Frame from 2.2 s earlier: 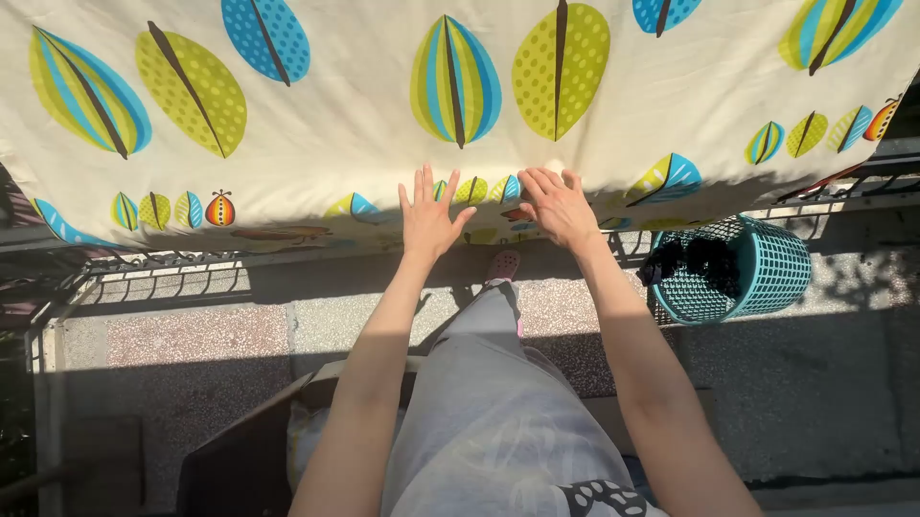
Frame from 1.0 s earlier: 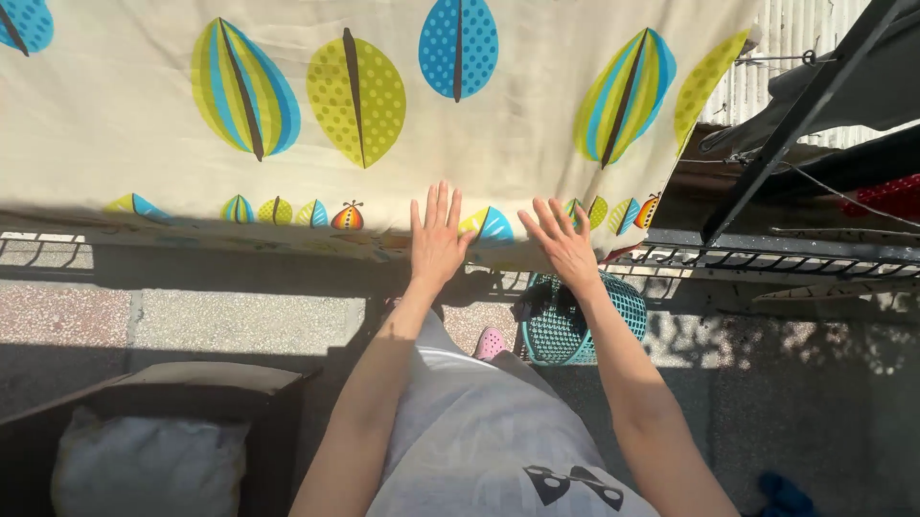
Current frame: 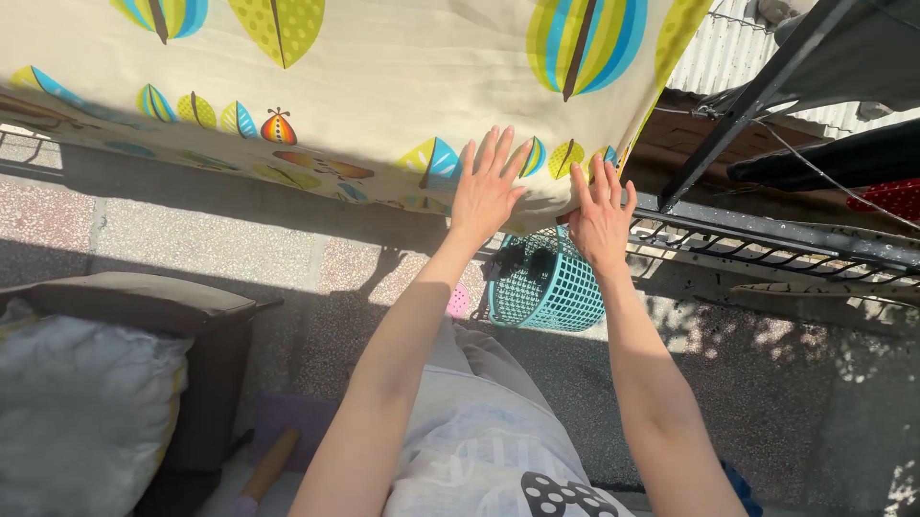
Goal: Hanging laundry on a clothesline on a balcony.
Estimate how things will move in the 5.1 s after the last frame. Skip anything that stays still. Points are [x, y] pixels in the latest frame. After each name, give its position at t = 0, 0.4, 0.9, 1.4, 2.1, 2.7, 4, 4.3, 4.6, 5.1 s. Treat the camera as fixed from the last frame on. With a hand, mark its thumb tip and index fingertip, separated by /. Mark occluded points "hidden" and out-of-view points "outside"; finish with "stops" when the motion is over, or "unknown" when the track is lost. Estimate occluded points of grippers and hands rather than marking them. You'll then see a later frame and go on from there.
cream leaf-patterned sheet: [295, 79] [324, 17] outside [375, 76] [339, 71] outside outside [375, 37] [377, 51] [395, 107]
left hand: [526, 189]/[529, 139] [532, 218]/[533, 156] [568, 229]/[580, 178] [606, 206]/[608, 157] [615, 161]/[602, 141] [667, 11]/[675, 9] [668, 27]/outside [617, 140]/[618, 87] [602, 184]/[598, 145] [596, 194]/[604, 152]
right hand: [578, 213]/[575, 165] [583, 230]/[584, 181] [600, 200]/[645, 178] [643, 188]/[652, 178] [690, 15]/outside outside outside [629, 102]/[638, 56] [619, 151]/[622, 113] [600, 183]/[612, 146]

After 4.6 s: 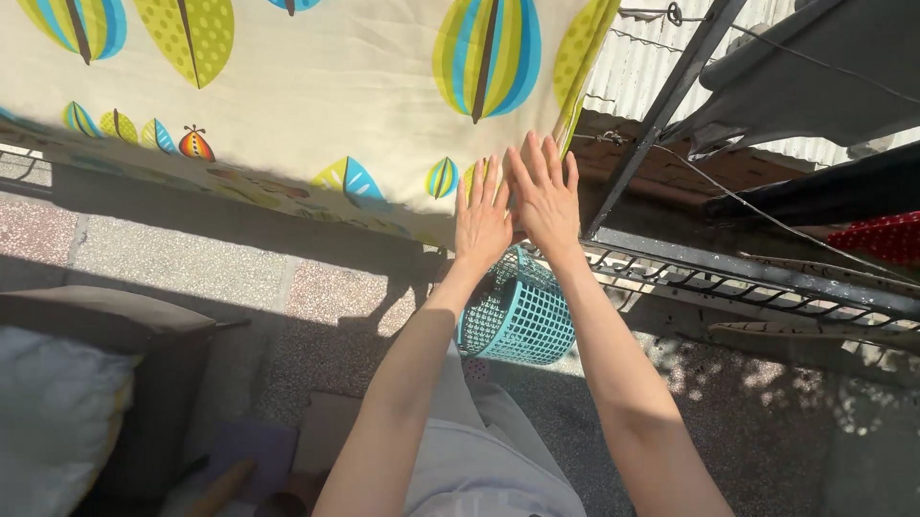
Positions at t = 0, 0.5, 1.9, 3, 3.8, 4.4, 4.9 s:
cream leaf-patterned sheet: [259, 86] [312, 177] stops
turquoise laundry basket: [517, 309] [517, 309] [534, 299] [551, 309] [548, 332] stops
black underwear: hidden hidden hidden [533, 310] [533, 310] [545, 319] [569, 331]
left hand: [511, 214]/[504, 176] [507, 224]/[505, 183] [504, 340]/[511, 313] [566, 349]/[568, 325] [543, 327]/[545, 307] [541, 325]/[541, 316] [549, 328]/[550, 321]
right hand: [517, 182]/[515, 146] [506, 213]/[512, 178] [521, 333]/[524, 331] [592, 361]/[593, 363] [568, 332]/[571, 320] [554, 318]/[555, 314] [582, 331]/[589, 326]

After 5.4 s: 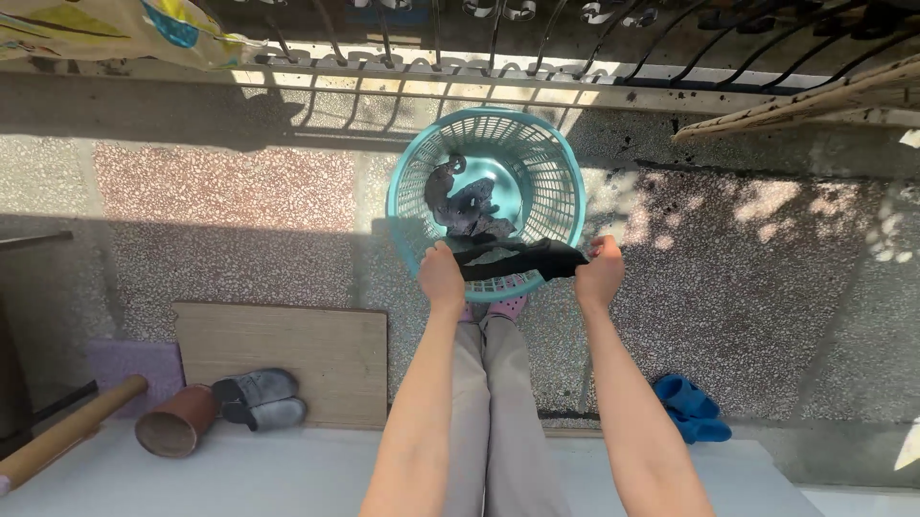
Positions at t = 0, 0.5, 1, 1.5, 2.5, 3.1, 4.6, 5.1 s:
black underwear: [520, 260] [519, 286] [591, 387] outside hidden hidden hidden outside
left hand: [443, 257]/[442, 253] [541, 323]/[539, 309] [591, 399]/[582, 372] [744, 447]/[794, 451] outside unknown
right hand: [585, 261]/[594, 244] [549, 308]/[549, 294] [592, 356]/[577, 332] outside unknown

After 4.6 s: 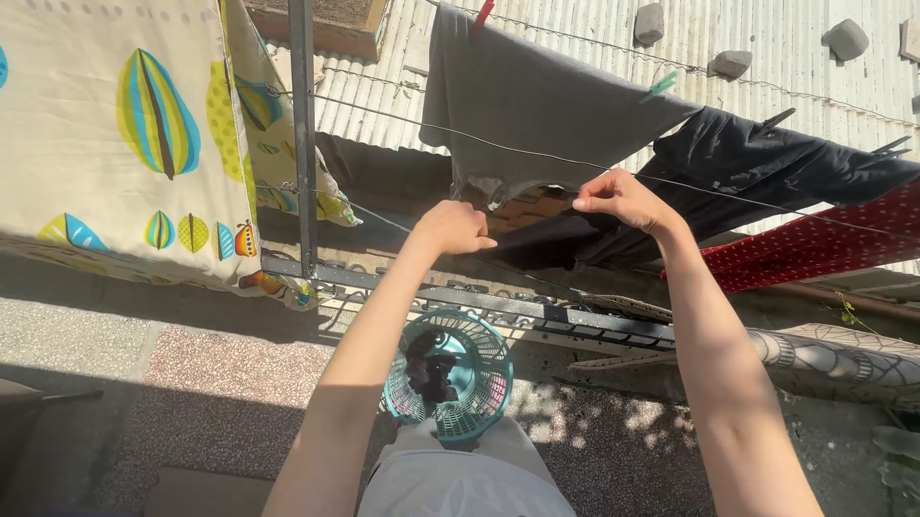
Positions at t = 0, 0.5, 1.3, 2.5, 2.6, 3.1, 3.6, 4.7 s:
black underwear: [543, 238] [533, 247] [540, 238] [522, 182] [526, 176] [536, 159] [560, 184] [513, 158]
left hand: [493, 241]/[480, 237] [450, 238]/[442, 246] [454, 212]/[461, 214] [434, 168]/[422, 167] [431, 165]/[416, 160] [443, 106]/[434, 103] [540, 157]/[536, 159] [506, 165]/[504, 155]
right hand: [574, 205]/[591, 216] [619, 245]/[612, 231] [609, 221]/[602, 219] [615, 186]/[622, 179] [621, 179]/[630, 172] [636, 138]/[646, 131] [617, 156]/[609, 148] [514, 128]/[510, 122]

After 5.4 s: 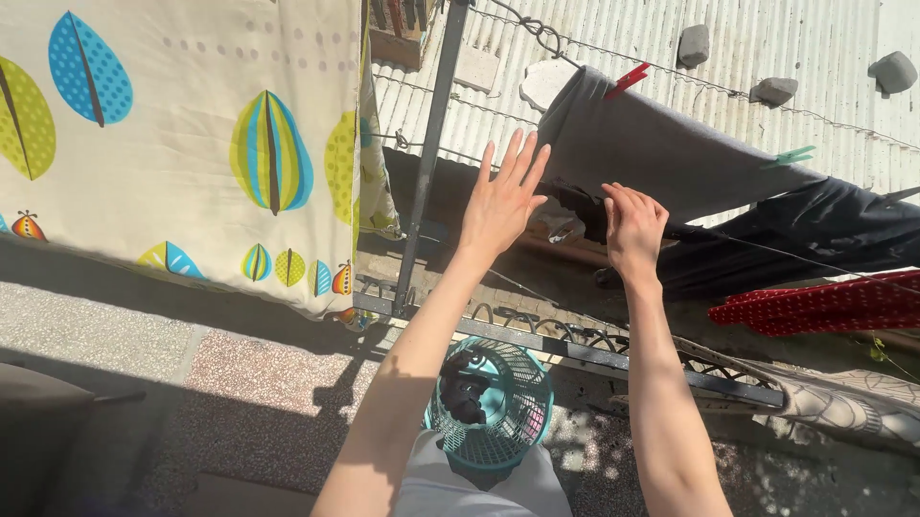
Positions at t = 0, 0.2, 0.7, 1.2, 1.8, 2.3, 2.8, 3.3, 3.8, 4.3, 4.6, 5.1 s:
black underwear: [586, 211] [595, 223] [595, 223] [595, 223] [595, 223] [595, 223] [595, 223] [595, 223] [595, 227] [595, 222] [600, 229] [602, 215]
gray clothespin: hidden [446, 9] [446, 9] [444, 15] [430, 31] [426, 76] [518, 144] [609, 210] [656, 208] [624, 214] [623, 221] [621, 210]
left hand: [543, 195]/[544, 140] [532, 191]/[532, 132] [394, 123]/[370, 59] [382, 117]/[373, 54] [384, 104]/[372, 42] [386, 104]/[370, 41] [533, 146]/[518, 145] [623, 221]/[605, 220] [606, 224]/[595, 228] [590, 228]/[597, 230] [593, 232]/[604, 224] [588, 239]/[598, 235]
right hand: [604, 197]/[602, 184] [597, 191]/[595, 177] [409, 54]/[430, 30] [426, 26]/[422, 32] [411, 45]/[404, 51] [403, 99]/[397, 100] [500, 179]/[495, 169] [616, 221]/[610, 216] [674, 217]/[681, 204] [643, 208]/[639, 198] [634, 214]/[634, 204] [640, 210]/[637, 194]

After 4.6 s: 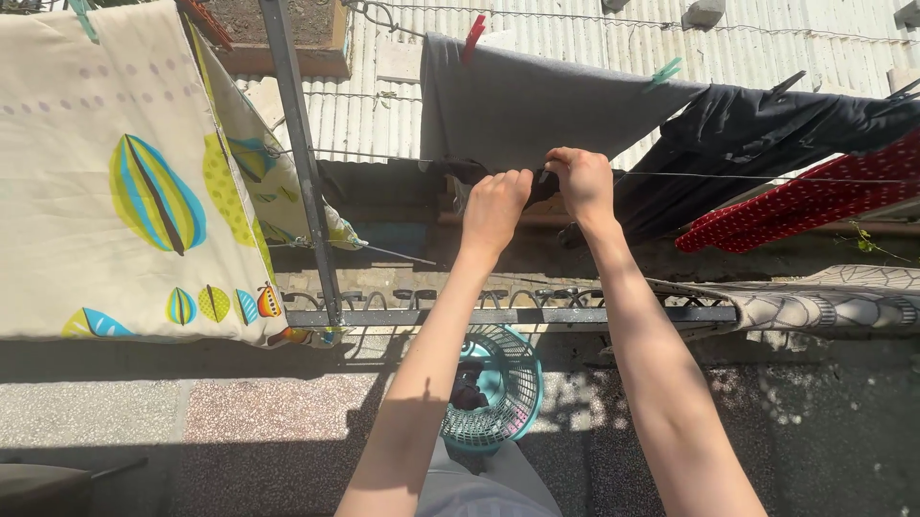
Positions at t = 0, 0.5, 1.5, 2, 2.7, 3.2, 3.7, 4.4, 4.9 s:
black underwear: [532, 187] [526, 172] [565, 184] hidden hidden hidden hidden hidden hidden
dark navy lace underwear: [467, 393] [467, 393] [467, 393] [467, 393] [467, 393] [467, 393] [455, 339] [460, 337] [495, 382]
left hand: [516, 190]/[522, 179] [515, 198]/[522, 191] [540, 316]/[542, 307] [529, 398]/[528, 377] [478, 394]/[470, 368] [456, 374]/[455, 358] [450, 362]/[449, 356] [473, 360]/[474, 355] [500, 387]/[500, 384]
right hand: [550, 162]/[548, 153] [554, 157]/[547, 143] [550, 311]/[541, 295] [548, 394]/[542, 386] [517, 372]/[509, 363] [484, 355]/[477, 350] [474, 356]/[466, 349] [483, 359]/[484, 349] [496, 374]/[501, 364]

